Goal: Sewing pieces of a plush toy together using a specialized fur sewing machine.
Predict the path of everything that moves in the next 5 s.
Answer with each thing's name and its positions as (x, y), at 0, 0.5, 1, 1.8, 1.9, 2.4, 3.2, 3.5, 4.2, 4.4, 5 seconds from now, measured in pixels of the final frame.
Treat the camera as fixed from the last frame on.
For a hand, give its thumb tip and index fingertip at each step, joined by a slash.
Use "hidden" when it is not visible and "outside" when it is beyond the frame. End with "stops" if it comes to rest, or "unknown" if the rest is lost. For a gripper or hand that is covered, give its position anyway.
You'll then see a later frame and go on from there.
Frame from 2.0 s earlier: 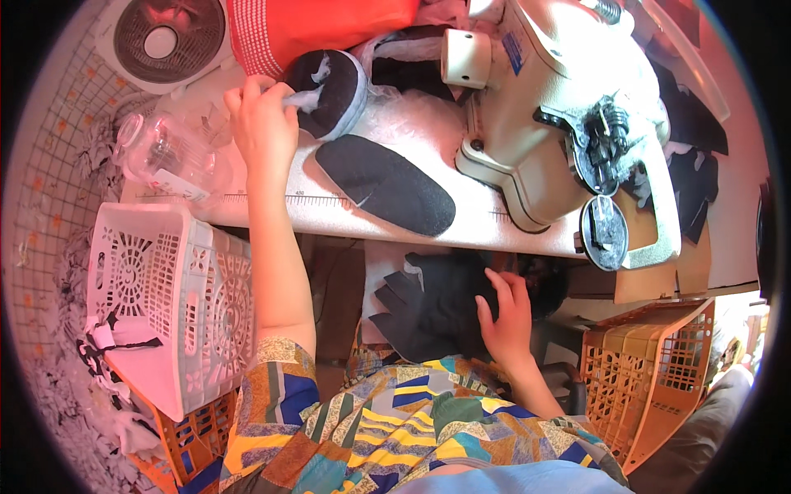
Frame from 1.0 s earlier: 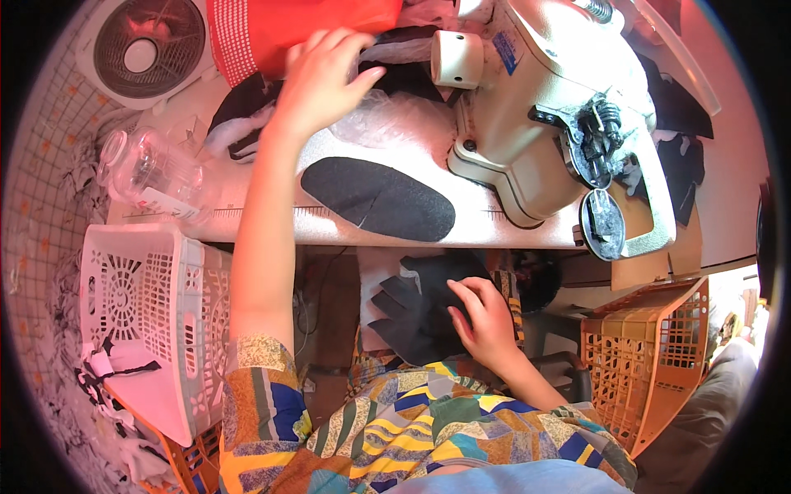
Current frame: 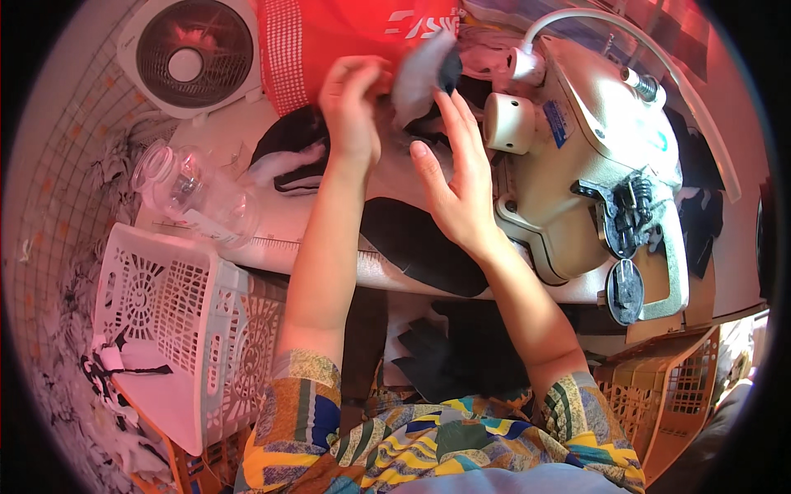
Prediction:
stack of black fleece-lined fabric pieces: (426, 77) (408, 105) (398, 116) (397, 115) (407, 108) (421, 92) (560, 241) (535, 326) (486, 350) (474, 351) (504, 340)
white fleece strip: hidden hidden hidden hidden hidden (384, 88) (335, 154) (346, 198) stops
left hand: (372, 66)/(371, 64) (266, 82)/(257, 87) (268, 75)/(253, 97) (247, 80)/(255, 87) (242, 51)/(241, 64) (400, 114)/(390, 112) (294, 140)/(294, 141) (502, 337)/(492, 299) (491, 337)/(483, 332) (479, 326)/(471, 321) (507, 347)/(509, 339)
right hand: (416, 149)/(441, 93) (406, 182)/(418, 130) (399, 197)/(405, 144) (391, 199)/(399, 141) (402, 187)/(412, 133) (430, 152)/(439, 115) (523, 269)/(569, 239) (496, 345)/(531, 297) (495, 331)/(499, 326) (487, 339)/(491, 333) (515, 398)/(526, 393)

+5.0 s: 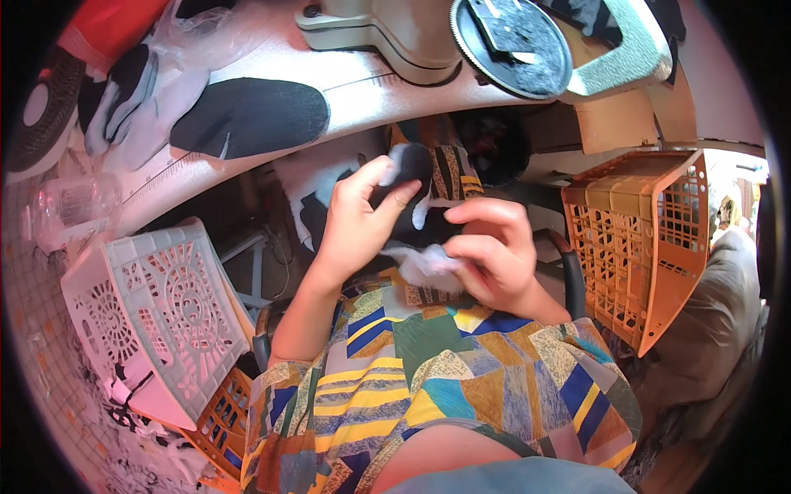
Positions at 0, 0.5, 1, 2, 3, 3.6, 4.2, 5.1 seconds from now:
black oval fabric sole piece: (250, 117) (254, 116) (126, 138) (424, 188) (399, 250) (395, 224) (379, 217) (307, 159)
stack of black fleece-lined fabric pieces: (403, 179) (351, 171) (351, 171) hidden hidden hidden hidden hidden
black fabric piece with white fleece lining: (426, 266) (407, 238) (398, 246) (429, 245) (424, 276) (437, 257) (429, 253) (412, 232)
left hand: (412, 186)/(412, 175) (254, 159)/(248, 113) (87, 160)/(89, 163) (426, 203)/(424, 201) (395, 225)/(411, 210) (402, 195)/(395, 190) (409, 202)/(406, 192) (394, 192)/(392, 191)
right hand: (441, 254)/(450, 246) (431, 235)/(432, 223) (420, 234)/(421, 224) (467, 194)/(479, 174) (424, 225)/(419, 203) (430, 204)/(433, 185) (415, 202)/(419, 185) (416, 189)/(424, 149)

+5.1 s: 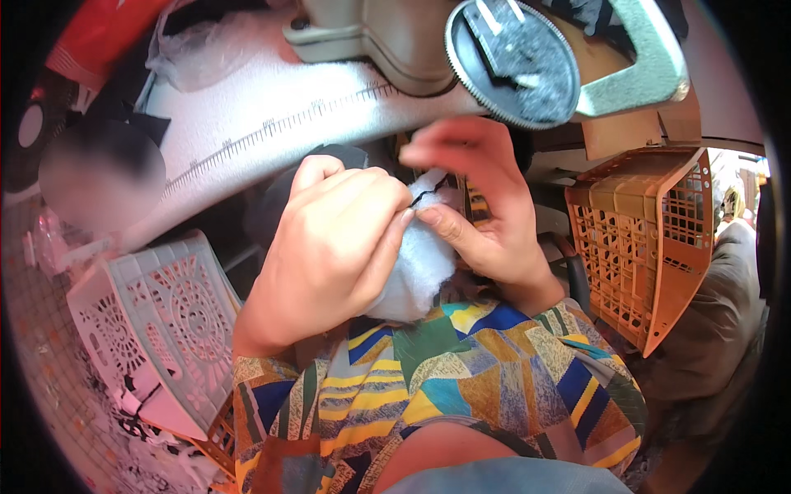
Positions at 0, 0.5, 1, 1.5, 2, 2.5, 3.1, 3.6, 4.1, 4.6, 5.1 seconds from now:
black oval fabric sole piece: (309, 179) outside outside outside (332, 34) (340, 36) (343, 33) (412, 28) outside (387, 24) (409, 19)
black fabric piece with white fleece lining: (418, 253) (381, 117) (378, 129) (394, 136) (391, 162) (345, 127) (454, 163) (423, 150) (397, 115) (389, 113) (397, 86)
left hand: (398, 213)/(397, 213) (365, 50)/(377, 16) (367, 25)/outside (400, 26)/outside (376, 39)/(374, 0) (386, 34)/outside (408, 25)/(402, 5) (372, 47)/(380, 11) (378, 43)/outside (382, 45)/outside (367, 26)/outside
right hand: (422, 208)/(428, 166) (400, 62)/(416, 32) (418, 59)/(418, 45) (442, 57)/(448, 55) (419, 187)/(395, 138) (403, 89)/(386, 52) (412, 127)/(368, 144) (397, 102)/(361, 159) (323, 132)/(321, 84) (362, 132)/(389, 69) (371, 119)/(387, 69)

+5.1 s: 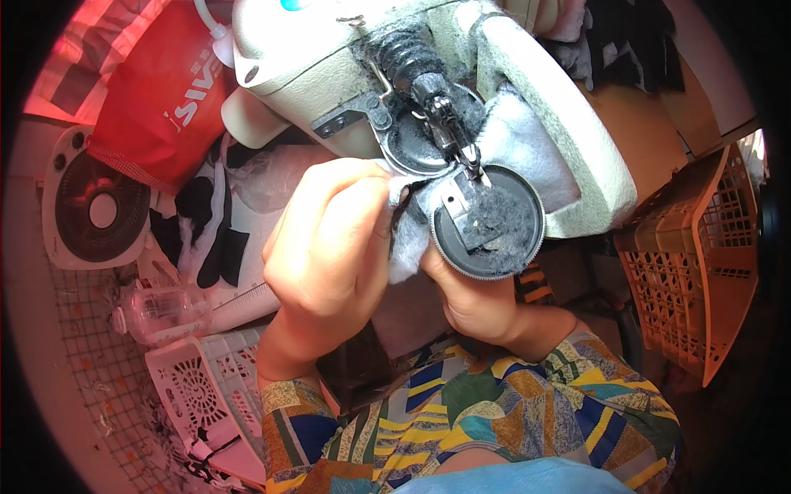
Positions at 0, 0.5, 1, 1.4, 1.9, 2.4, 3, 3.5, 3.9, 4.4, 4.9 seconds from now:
black oval fabric sole piece: (405, 188) (382, 183) (387, 191) (407, 185) (510, 146) (513, 146) (516, 147) (522, 150) (519, 146) (590, 106) (583, 83)
black fabric piece with white fleece lining: (414, 232) (409, 248) (420, 239) (415, 234) (432, 247) (424, 250) (421, 226) (433, 203) (427, 192) (520, 157) (523, 158)
left hand: (380, 193)/(383, 174) (386, 215)/(371, 198) (390, 202)/(380, 159) (384, 196)/(393, 159) (403, 217)/(405, 177) (408, 203)/(401, 191) (407, 197)/(393, 193) (427, 229)/(412, 204) (424, 205)/(408, 199) (452, 191)/(433, 186) (444, 191)/(430, 182)
right hand: (404, 252)/(411, 204) (405, 240)/(409, 201) (416, 238)/(423, 199) (412, 247)/(440, 188) (416, 249)/(440, 187) (409, 248)/(437, 185) (432, 242)/(455, 198) (449, 234)/(468, 193) (463, 236)/(480, 199) (559, 266)/(584, 205) (567, 146)/(561, 123)

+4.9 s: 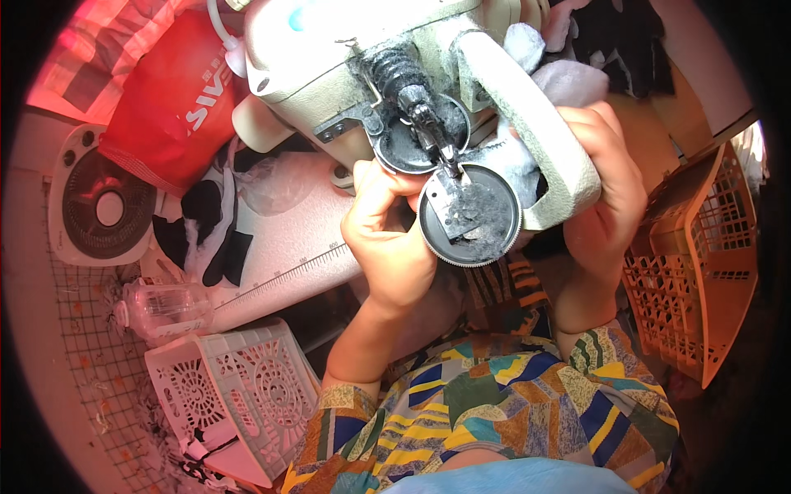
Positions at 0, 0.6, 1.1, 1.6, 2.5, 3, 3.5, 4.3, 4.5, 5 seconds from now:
black oval fabric sole piece: (569, 89) (568, 109) (487, 260) (472, 283) (463, 312) (514, 240) (500, 244) (493, 243) stops
black fabric piece with white fleece lining: (513, 161) (539, 198) (470, 265) (451, 295) (465, 256) (501, 274) (484, 275) (474, 278) stops
left hand: (440, 193)/(427, 184) (331, 194)/(335, 189) (356, 187)/(353, 179) (459, 257)/(450, 249) (455, 280)/(465, 261) (472, 439)/(465, 415) (426, 438)/(414, 415) (349, 428)/(335, 402) (365, 415)/(351, 385) (394, 427)/(380, 402)
right hand: (554, 148)/(547, 126) (545, 174)/(555, 149) (521, 226)/(515, 211) (493, 293)/(486, 258) (464, 307)/(486, 259) (497, 280)/(499, 261) (483, 282)/(484, 265) stops

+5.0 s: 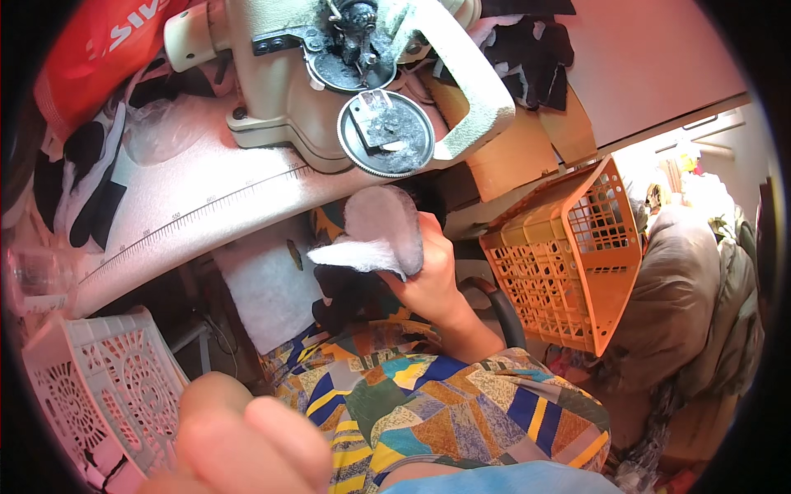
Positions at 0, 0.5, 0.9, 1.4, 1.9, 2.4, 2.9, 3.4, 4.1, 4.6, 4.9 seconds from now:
black oval fabric sole piece: (381, 220) (378, 220) (376, 221) (374, 220) (374, 220) (373, 220) (372, 221) (368, 222) (371, 224) (342, 286) (342, 316)
black fabric piece with white fleece lining: (361, 257) (356, 259) (354, 260) (351, 262) (350, 261) (350, 262) (347, 263) (344, 265) (345, 266) (352, 231) (327, 228)
left hand: (319, 412)/(295, 382) (248, 402)/(221, 369) (218, 398)/(190, 371) (188, 393)/(160, 367) (165, 388)/(136, 361) (202, 392)/(173, 369) (195, 382)/(176, 361) (246, 471)/(223, 448) outside (241, 253)/(266, 279) (354, 251)/(328, 214)
right hand: (374, 262)/(372, 238) (373, 260)/(367, 240) (372, 260)/(364, 239) (373, 259)/(370, 241) (369, 257)/(366, 234) (374, 261)/(371, 236) (368, 259)/(369, 234) (370, 259)/(371, 237) (369, 262)/(372, 237) (341, 267)/(344, 235) (362, 242)/(332, 238)

